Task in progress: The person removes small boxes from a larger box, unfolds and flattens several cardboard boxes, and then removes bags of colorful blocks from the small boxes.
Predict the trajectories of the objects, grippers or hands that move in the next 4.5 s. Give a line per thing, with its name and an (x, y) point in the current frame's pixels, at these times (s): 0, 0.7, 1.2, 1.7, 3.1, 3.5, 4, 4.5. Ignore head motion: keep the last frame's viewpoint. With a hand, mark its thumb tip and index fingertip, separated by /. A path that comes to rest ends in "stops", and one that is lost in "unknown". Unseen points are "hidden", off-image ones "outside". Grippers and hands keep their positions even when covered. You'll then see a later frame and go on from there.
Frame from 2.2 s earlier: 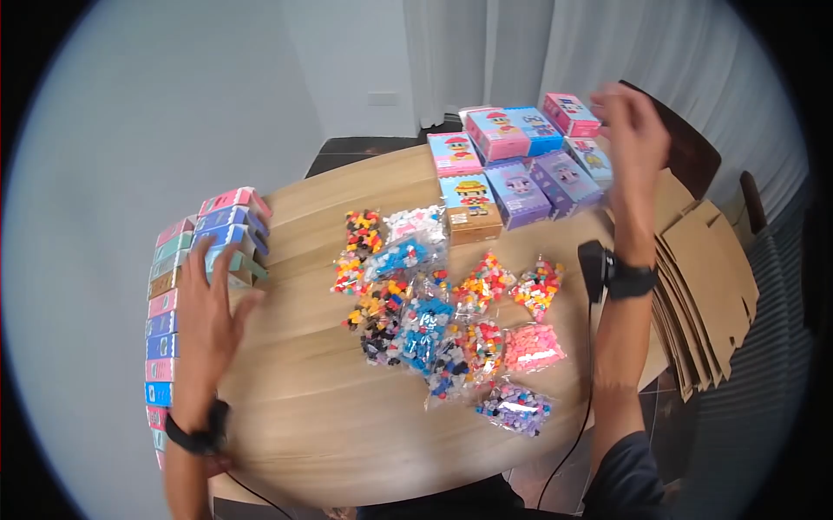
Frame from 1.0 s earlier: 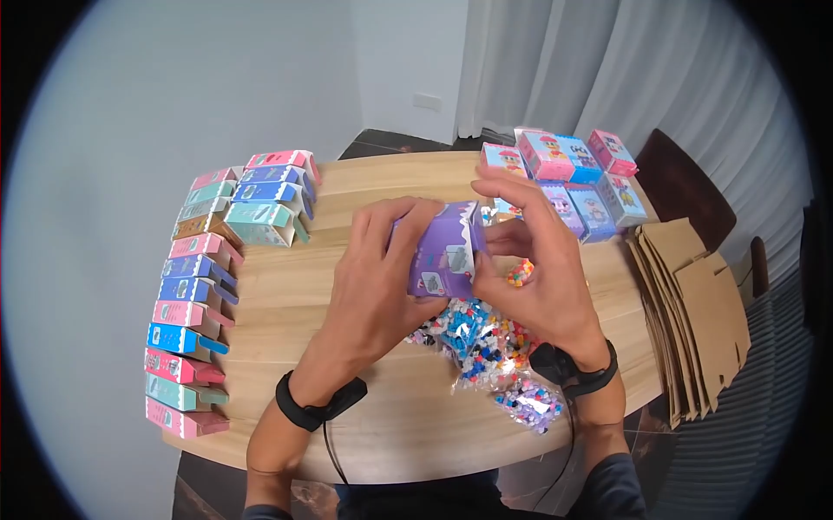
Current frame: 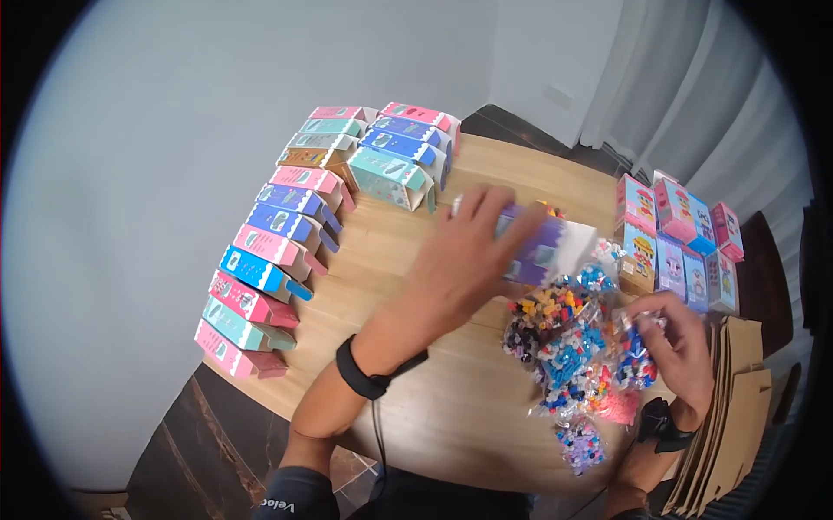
purple toy box: (536, 247) (396, 205) (385, 196) stops
bright pink toy box: (728, 231) (728, 231) (725, 227) (638, 334) (414, 298) (385, 233) (369, 220) (369, 220)
bag of blue, red and white blocks: (634, 354) (638, 387) stops
left hand: (513, 286)/(544, 211) (356, 182)/(368, 167) (440, 293)/(428, 268) (505, 343)/(492, 257) (420, 351)/(445, 272) (359, 241)/(398, 205) (474, 317)/(498, 274) (640, 360)/(627, 258)
right hand: (647, 319)/(644, 309) (699, 359)/(703, 342) (725, 230)/(741, 236) (659, 384)/(697, 335) (676, 358)/(678, 340) (716, 357)/(709, 342) (724, 308)/(732, 306) (707, 340)/(721, 269)

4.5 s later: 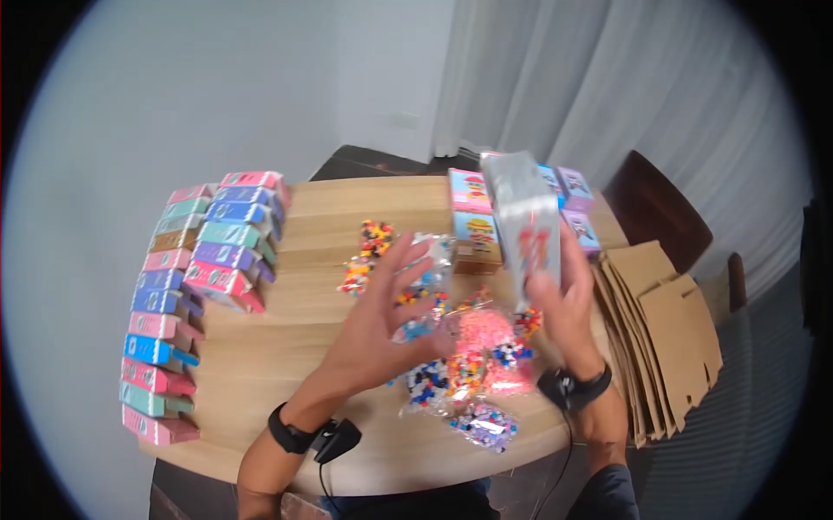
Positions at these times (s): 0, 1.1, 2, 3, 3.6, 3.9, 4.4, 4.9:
grey toy box: (526, 227) (415, 295) (222, 316) stops
brown and blue toy box: (476, 240) (476, 240) (476, 240) (476, 240) (479, 247) (494, 227) (426, 268) (460, 316)
bag of grey, blue and red blocks: hidden (481, 296) (475, 385) stops
left hand: (451, 324)/(413, 240) (406, 330)/(393, 248) (203, 331)/(207, 300) (388, 258)/(383, 236) (420, 286)/(414, 257) (424, 278)/(401, 244) (434, 309)/(396, 223) (407, 315)/(407, 285)
right hand: (528, 278)/(537, 208) (499, 273)/(503, 284) (551, 233)/(545, 226) (464, 280)/(467, 253) (485, 274)/(496, 243) (520, 237)/(518, 228) (481, 292)/(479, 224) (477, 310)/(485, 257)

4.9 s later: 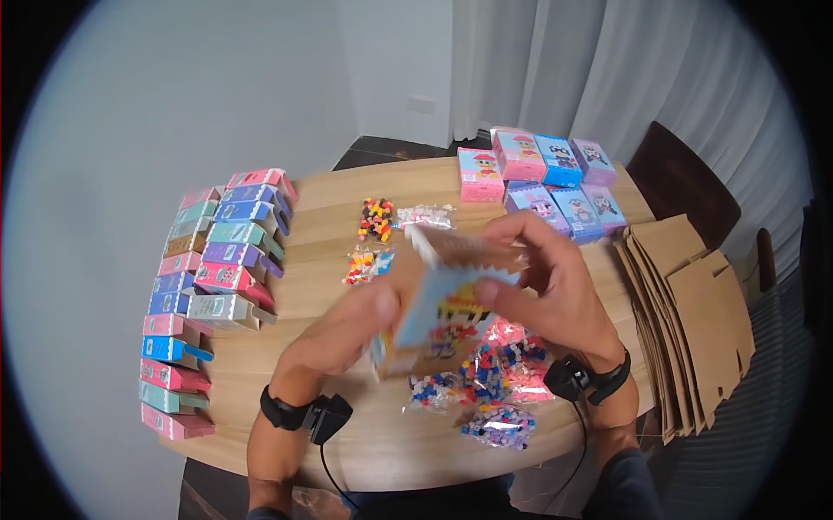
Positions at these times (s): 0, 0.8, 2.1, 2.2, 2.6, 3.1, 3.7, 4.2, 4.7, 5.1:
brown and blue toy box: (442, 305) (411, 272) (212, 354) (212, 346) (215, 335) stops
purple and light blue toy box: (534, 204) (534, 204) (534, 204) (534, 204) (534, 204) (514, 228) (413, 326) (424, 273) (428, 274) (321, 234)
left hand: (395, 305)/(406, 272) (402, 310)/(391, 225) (194, 364)/(198, 328) (200, 357)/(197, 319) (229, 365)/(226, 317) (421, 264)/(393, 220) (391, 324)/(428, 290) (411, 311)/(401, 220) (409, 305)/(419, 220) (352, 282)/(290, 173)
right hand: (469, 297)/(477, 236) (477, 286)/(461, 206) (512, 266)/(506, 237) (522, 257)/(518, 230) (576, 188)/(576, 190) (515, 259)/(521, 200) (459, 342)/(430, 271) (459, 267)/(457, 229) (464, 296)/(463, 283) (546, 240)/(534, 245)

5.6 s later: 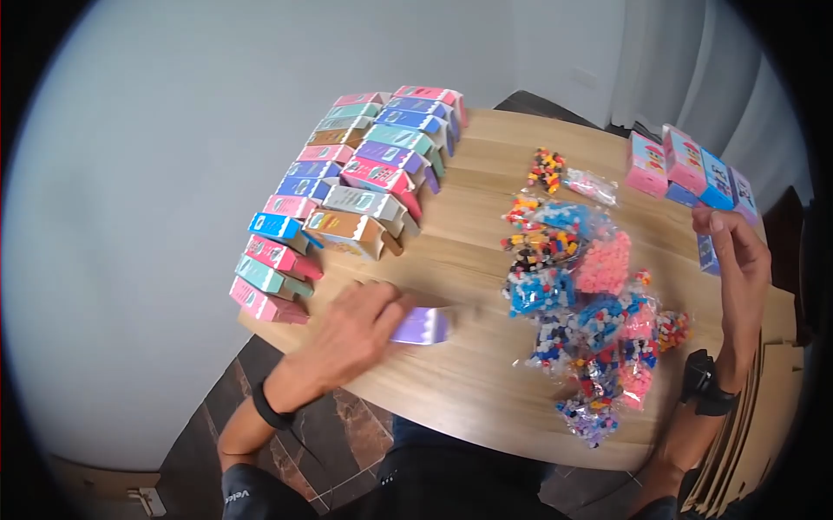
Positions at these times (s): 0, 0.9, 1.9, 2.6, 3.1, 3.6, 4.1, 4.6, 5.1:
purple and light blue toy box: (410, 325) (342, 252) stops
periwinkle blue toy box: (708, 252) (708, 252) (629, 228) (599, 270) (614, 257) (613, 238) (609, 233) (512, 330) (333, 297)
small bag of light blue blocks: hidden hidden hidden hidden hidden hidden hidden (658, 307) (671, 285)
left hand: (402, 337)/(404, 298) (374, 300)/(384, 232) (630, 299)/(614, 149) (560, 169)/(588, 208) (590, 291)/(636, 198) (601, 269)/(639, 185) (591, 259)/(626, 188) (502, 380)/(516, 301) (310, 305)/(335, 280)
right hand: (714, 219)/(702, 224) (746, 209)/(740, 205) (644, 299)/(662, 214) (674, 249)/(678, 192) (634, 255)/(636, 210) (642, 269)/(655, 188) (644, 254)/(650, 241) (667, 259)/(668, 262) (689, 228)/(686, 225)

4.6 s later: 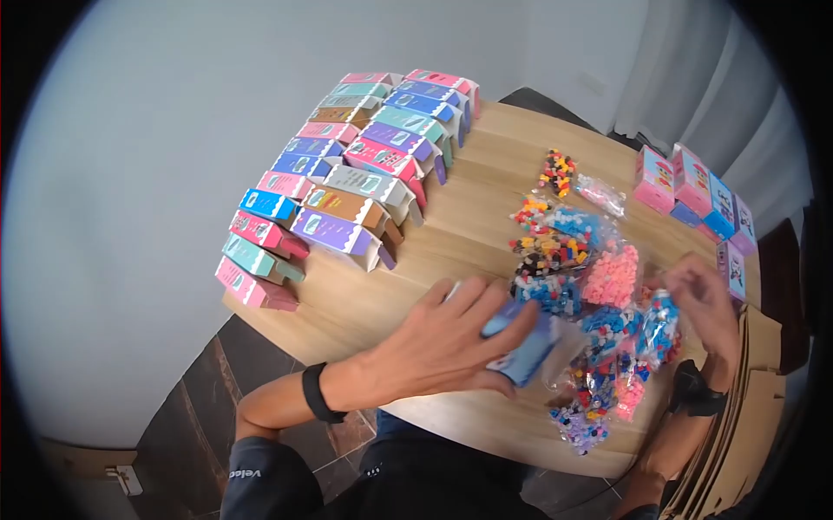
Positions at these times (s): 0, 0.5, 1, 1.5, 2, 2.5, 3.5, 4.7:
periwinkle blue toy box: (518, 337) (328, 286) (324, 263) stops
lilac toy box: (733, 270) (733, 270) (733, 270) (726, 265) (640, 259) (611, 240) (318, 325) (313, 292)
bright blue toy box: (720, 207) (720, 207) (720, 207) (720, 207) (720, 207) (720, 207) (720, 207) (667, 328)
small bag of light blue blocks: (657, 325) (675, 302) stops
bag of purple blocks: hidden hidden hidden hidden hidden (616, 235) (671, 332) (671, 332)
left hand: (505, 388)/(530, 310) (304, 294)/(333, 269) (366, 350)/(371, 310) (456, 390)/(481, 359) (662, 344)/(645, 236) (603, 286)/(607, 190) (293, 336)/(309, 306) (422, 388)/(418, 323)
right hand: (672, 280)/(672, 282) (699, 254)/(695, 250) (741, 219)/(745, 222) (722, 278)/(742, 278) (616, 374)/(657, 274) (680, 274)/(689, 214) (709, 307)/(705, 307) (643, 387)/(708, 279)

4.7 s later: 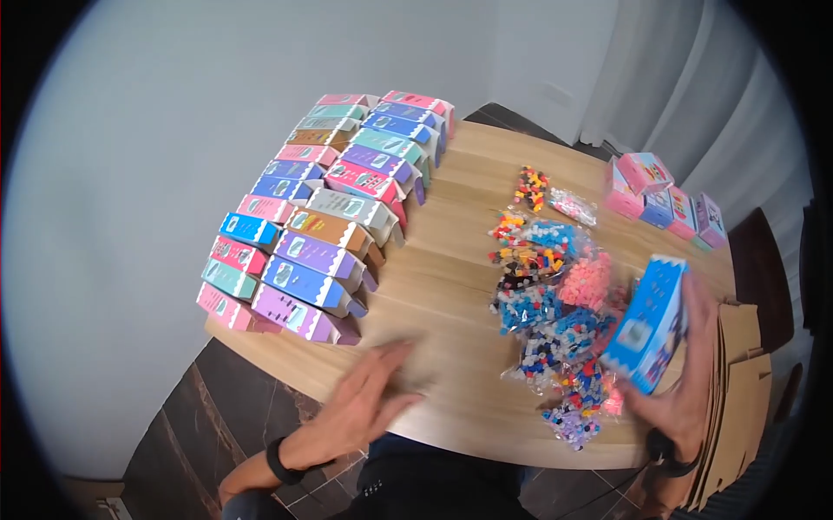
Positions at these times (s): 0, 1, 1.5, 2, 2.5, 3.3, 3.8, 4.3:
bright blue toy box: (648, 324) (566, 349) (558, 310) (571, 305) (580, 313) (327, 151) (320, 137) (380, 117)
left hand: (418, 404)/(410, 341) (542, 377)/(555, 336) (547, 341)/(564, 262) (541, 336)/(556, 261) (549, 339)/(587, 287) (305, 152)/(283, 135) (341, 145)/(291, 124) (344, 143)/(370, 90)
right hand: (630, 380)/(682, 276) (603, 375)/(601, 314) (573, 329)/(583, 276) (609, 318)/(618, 275) (608, 324)/(618, 297) (673, 286)/(665, 275) (670, 278)/(662, 272) (677, 272)/(672, 270)

